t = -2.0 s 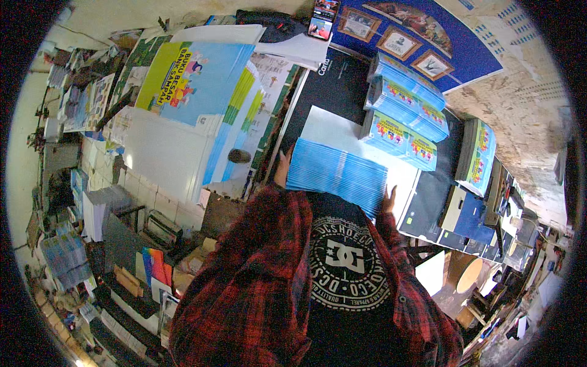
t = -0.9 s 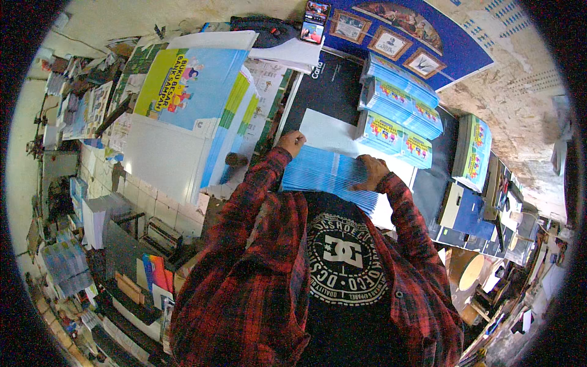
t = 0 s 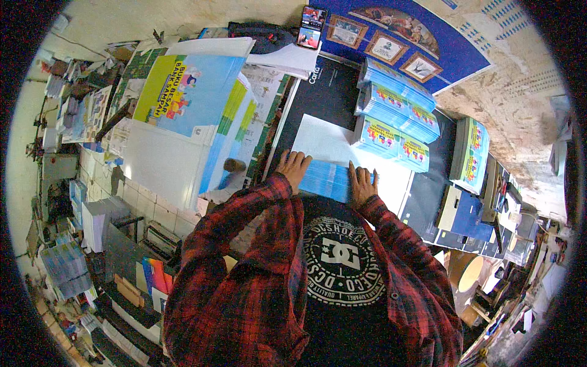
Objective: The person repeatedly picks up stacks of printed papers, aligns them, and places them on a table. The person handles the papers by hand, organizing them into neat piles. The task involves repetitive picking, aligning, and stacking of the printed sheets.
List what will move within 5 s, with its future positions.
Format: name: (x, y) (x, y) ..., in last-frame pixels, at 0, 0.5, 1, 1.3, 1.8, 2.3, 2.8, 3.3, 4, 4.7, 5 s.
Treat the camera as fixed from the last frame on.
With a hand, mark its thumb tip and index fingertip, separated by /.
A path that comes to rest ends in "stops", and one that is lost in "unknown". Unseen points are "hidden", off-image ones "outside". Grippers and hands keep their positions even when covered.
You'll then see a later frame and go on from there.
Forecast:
left hand: (295, 185)/(310, 158) (299, 175)/(311, 153) (318, 187)/(327, 163) (320, 190)/(330, 162) (319, 190)/(328, 164) (319, 183)/(327, 164) (321, 187)/(332, 158) (318, 183)/(324, 162) stops
right hand: (352, 190)/(353, 164) (348, 196)/(355, 166) (345, 191)/(351, 173) (347, 196)/(354, 169) (334, 193)/(339, 166) (334, 187)/(337, 167) (331, 182)/(337, 160) (342, 188)/(349, 168) (353, 196)/(358, 176) (361, 203)/(370, 178) (362, 202)/(372, 179)

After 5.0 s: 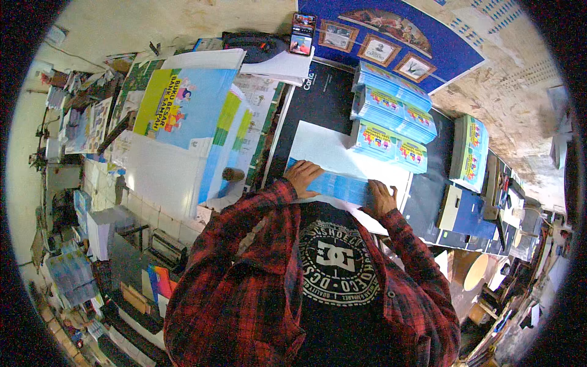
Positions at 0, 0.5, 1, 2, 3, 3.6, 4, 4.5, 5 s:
left hand: (317, 193)/(323, 171) (317, 194)/(323, 171) (315, 192)/(323, 166) (305, 194)/(311, 172) (292, 191)/(301, 168) (291, 196)/(301, 170) stops
right hand: (361, 206)/(370, 182) (366, 209)/(375, 184) (344, 202)/(353, 176) (347, 204)/(354, 177) (352, 209)/(361, 175) (371, 209)/(374, 189) stops

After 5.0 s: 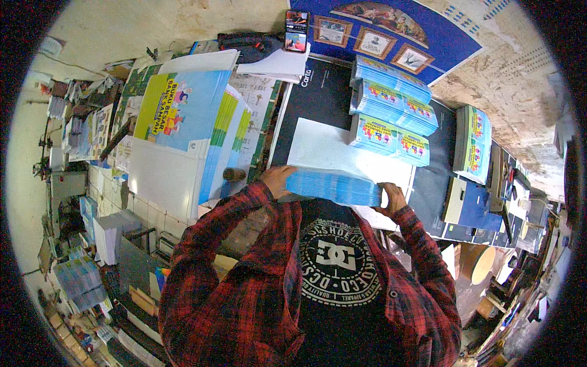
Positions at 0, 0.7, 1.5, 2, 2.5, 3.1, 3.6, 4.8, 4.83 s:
left hand: (289, 193)/(297, 168) (298, 191)/(285, 161) (298, 189)/(286, 157) (295, 187)/(283, 153) (297, 186)/(287, 159) (289, 183)/(292, 154) (286, 181)/(289, 163) (326, 188)/(332, 165) (326, 188)/(332, 165)
right hand: (374, 207)/(379, 185) (366, 204)/(385, 176) (369, 201)/(380, 176) (366, 199)/(383, 173) (360, 198)/(383, 175) (364, 197)/(384, 170) (363, 196)/(377, 174) (343, 192)/(346, 170) (344, 191)/(347, 170)

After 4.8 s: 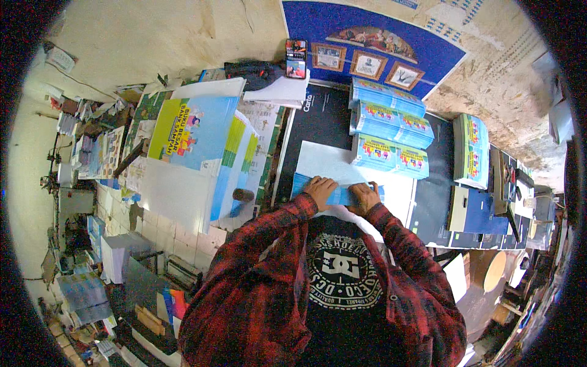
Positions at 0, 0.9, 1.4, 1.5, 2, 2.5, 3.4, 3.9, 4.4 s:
left hand: (331, 206)/(337, 183) (329, 207)/(335, 187) (331, 211)/(335, 189) (329, 212)/(335, 191) (327, 212)/(335, 194) (327, 213)/(335, 194) (317, 210)/(325, 186) (305, 208)/(309, 186) (295, 211)/(299, 188)
right hand: (349, 208)/(351, 188) (342, 208)/(344, 188) (353, 213)/(357, 193) (355, 215)/(359, 195) (369, 221)/(374, 199) (373, 222)/(377, 203) (356, 220)/(360, 197) (360, 215)/(364, 192) (377, 218)/(379, 198)

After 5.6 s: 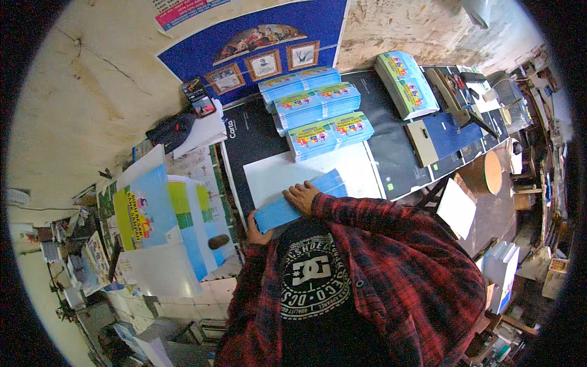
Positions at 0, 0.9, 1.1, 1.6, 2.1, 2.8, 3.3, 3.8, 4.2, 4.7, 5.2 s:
stack of folded blue booklets: (301, 201) (340, 125) (332, 128) (336, 123) stops
stack of unfolded printed sheets: (408, 83) (408, 83) (408, 83) (408, 83) (408, 83) (408, 83) (408, 83) (406, 84) (407, 83) (410, 86) (411, 99)
left hand: (272, 225)/(255, 210) (274, 212)/(243, 189) (276, 216)/(247, 193) (268, 208)/(247, 186) (323, 241)/(301, 226) (355, 282)/(338, 275) (391, 203)/(380, 190) (387, 94)/(379, 101) (396, 85)/(387, 92) (385, 87)/(384, 92) (396, 101)/(389, 109)
right hand: (300, 208)/(288, 192) (350, 122)/(349, 126) (342, 124)/(339, 141) (347, 130)/(345, 142) (329, 138)/(320, 149) (396, 224)/(395, 213) (434, 131)/(435, 124) (419, 94)/(425, 95) (419, 92)/(429, 91) (416, 97)/(425, 91) (423, 110)/(433, 104)

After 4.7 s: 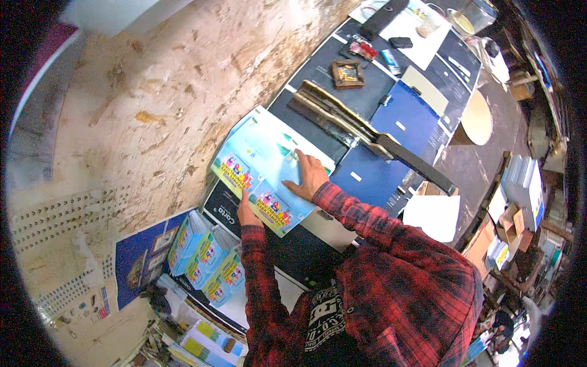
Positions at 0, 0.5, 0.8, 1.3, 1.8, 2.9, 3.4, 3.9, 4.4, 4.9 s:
stack of unfolded printed sheets: (272, 170) (282, 190) (288, 192) (296, 221) (355, 227) (229, 335) (240, 334) (243, 340) (258, 339) (249, 329)
left hand: (246, 192)/(254, 186) (267, 205)/(272, 204) (274, 202)/(273, 200) (286, 226)/(283, 220) (303, 318)/(301, 310) (235, 348)/(225, 345) (244, 338)/(236, 335) (245, 344)/(235, 342) (262, 343)/(249, 342) (254, 335)/(242, 331)
right hand: (287, 183)/(301, 150) (310, 186)/(326, 153) (310, 194)/(330, 160) (322, 211)/(336, 186) (336, 180)/(321, 178) (252, 322)/(244, 312) (251, 328)/(246, 320) (254, 334)/(249, 323) (271, 331)/(262, 320) (262, 321)/(254, 317)

